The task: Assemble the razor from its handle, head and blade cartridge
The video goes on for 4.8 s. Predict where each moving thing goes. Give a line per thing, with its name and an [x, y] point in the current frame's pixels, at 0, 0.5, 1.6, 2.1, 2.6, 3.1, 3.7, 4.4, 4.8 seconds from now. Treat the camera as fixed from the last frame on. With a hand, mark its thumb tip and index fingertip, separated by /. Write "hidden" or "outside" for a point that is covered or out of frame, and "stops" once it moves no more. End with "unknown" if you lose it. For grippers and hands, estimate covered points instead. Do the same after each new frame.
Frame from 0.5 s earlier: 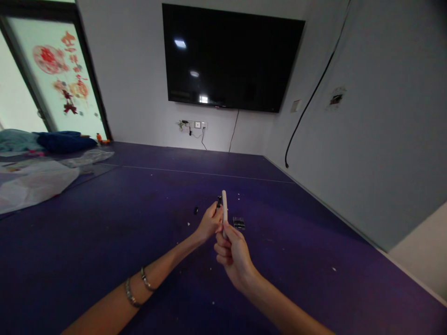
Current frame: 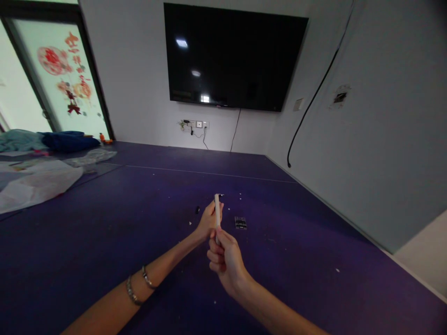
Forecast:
black and silver razor handle: [221, 199] [217, 202] [217, 223] [219, 225] [218, 225] [219, 226] [218, 223] [222, 204] [220, 203]
white toothbrush: [218, 220] [224, 215] [231, 205] [232, 207] [233, 207] [234, 206] [238, 206] [249, 190] [241, 218]
left hand: [226, 205]/[220, 211] [225, 203]/[221, 208] [222, 213]/[225, 215] [224, 216]/[227, 219] [223, 217]/[227, 219] [225, 217]/[229, 220] [223, 216]/[227, 217] [231, 204]/[231, 209] [227, 202]/[228, 207]
right hand: [218, 223]/[216, 234] [222, 220]/[221, 231] [233, 204]/[236, 212] [233, 207]/[236, 213] [234, 207]/[236, 211] [236, 207]/[237, 211] [239, 207]/[240, 213] [249, 196]/[246, 199] [239, 212]/[242, 219]

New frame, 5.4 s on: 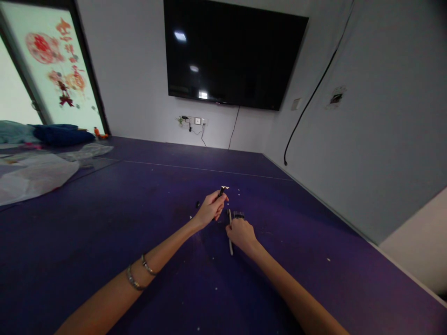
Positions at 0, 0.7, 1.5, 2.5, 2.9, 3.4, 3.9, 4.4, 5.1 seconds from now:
black and silver razor handle: [220, 196] [219, 200] [219, 199] [215, 198] [224, 206] [230, 211] stops
dark razor blade cartridge: hidden hidden [238, 214] [233, 205] [235, 201] [232, 198] stops
left hand: [227, 196]/[227, 201] [226, 200]/[227, 204] [225, 200]/[225, 204] [222, 198]/[222, 201] [226, 207]/[229, 207] [236, 217]/[233, 214] stops
right hand: [230, 225]/[232, 228] [242, 213]/[239, 211] [240, 214]/[238, 215] [241, 207]/[233, 204] [240, 203]/[234, 201] [240, 201]/[233, 200] stops

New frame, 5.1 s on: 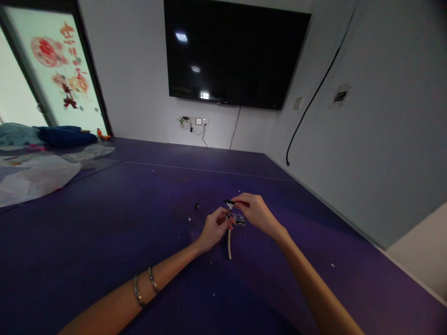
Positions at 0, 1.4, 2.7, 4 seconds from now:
black and silver razor handle: [228, 215] [229, 215] [220, 205] [222, 230]
dark razor blade cartridge: [229, 202] [231, 201] [224, 185] [222, 212]
left hand: [235, 219]/[232, 217] [237, 217]/[234, 215] [222, 192]/[227, 198] [196, 207]/[199, 198]
right hand: [237, 203]/[229, 203] [239, 202]/[231, 202] [218, 211]/[220, 221] [231, 214]/[238, 227]

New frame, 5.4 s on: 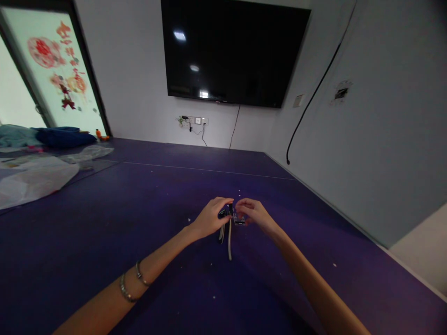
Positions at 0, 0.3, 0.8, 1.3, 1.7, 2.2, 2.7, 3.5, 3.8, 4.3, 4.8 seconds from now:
dark razor blade cartridge: [230, 207] [234, 207] [235, 207] [231, 209] [230, 208] [244, 211] [242, 215] [241, 218] stops
left hand: [230, 216]/[235, 202] [232, 219]/[238, 203] [228, 208]/[230, 199] [231, 213]/[231, 211] [226, 209]/[227, 208] [232, 222]/[232, 203] [238, 225]/[238, 212] [237, 225]/[239, 217] stops
right hand: [237, 208]/[236, 207] [235, 209]/[233, 209] [235, 206]/[236, 208] [233, 206]/[234, 207] [235, 209]/[233, 207] [246, 209]/[244, 209] [246, 214]/[242, 214] [245, 217]/[242, 218] stops

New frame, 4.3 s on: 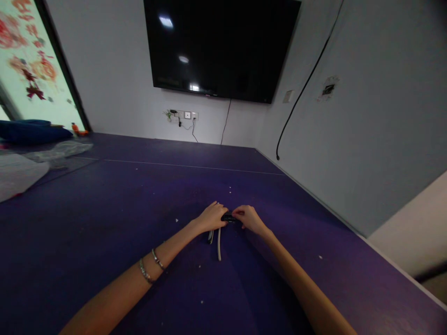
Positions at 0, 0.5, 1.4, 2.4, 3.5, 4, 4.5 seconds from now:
black and silver razor handle: [211, 236] [211, 236] [211, 230] [216, 218] [290, 226] stops
white toothbrush: [219, 239] [219, 239] [219, 239] [219, 239] [221, 235] [221, 233] [226, 222]
dark razor blade cartridge: hidden hidden [212, 212] [218, 197] [279, 210] stops
left hand: [227, 223]/[228, 216] [226, 223]/[228, 216] [213, 226]/[206, 230] [217, 224]/[214, 231] [225, 233]/[215, 236] [220, 231]/[217, 233] [225, 223]/[221, 226]
right hand: [234, 215]/[231, 216] [233, 215]/[229, 215] [243, 210]/[240, 211] [228, 209]/[228, 208] [288, 224]/[289, 228] [290, 225]/[289, 229] [263, 208]/[260, 205]

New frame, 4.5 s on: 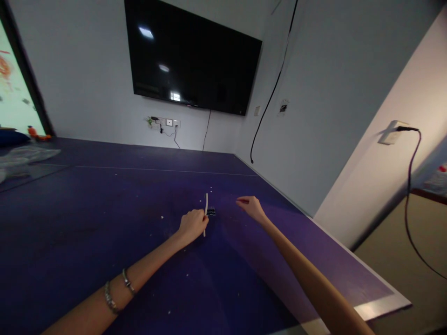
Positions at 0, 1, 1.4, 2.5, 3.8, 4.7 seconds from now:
white toothbrush: [206, 214] [266, 207] [269, 217] stops
clear blade cartridge case: [212, 213] [210, 212] [210, 211] [210, 212] [272, 211] [272, 213]
left hand: [206, 217]/[203, 220] [218, 213]/[215, 214] [208, 217]/[207, 207] [208, 217]/[210, 207] [211, 218]/[209, 208] [211, 224]/[208, 211]
right hand: [238, 202]/[236, 201] [262, 201]/[261, 202] [265, 212]/[264, 214] [266, 209]/[264, 212] [277, 217]/[268, 208] [279, 218]/[267, 208]

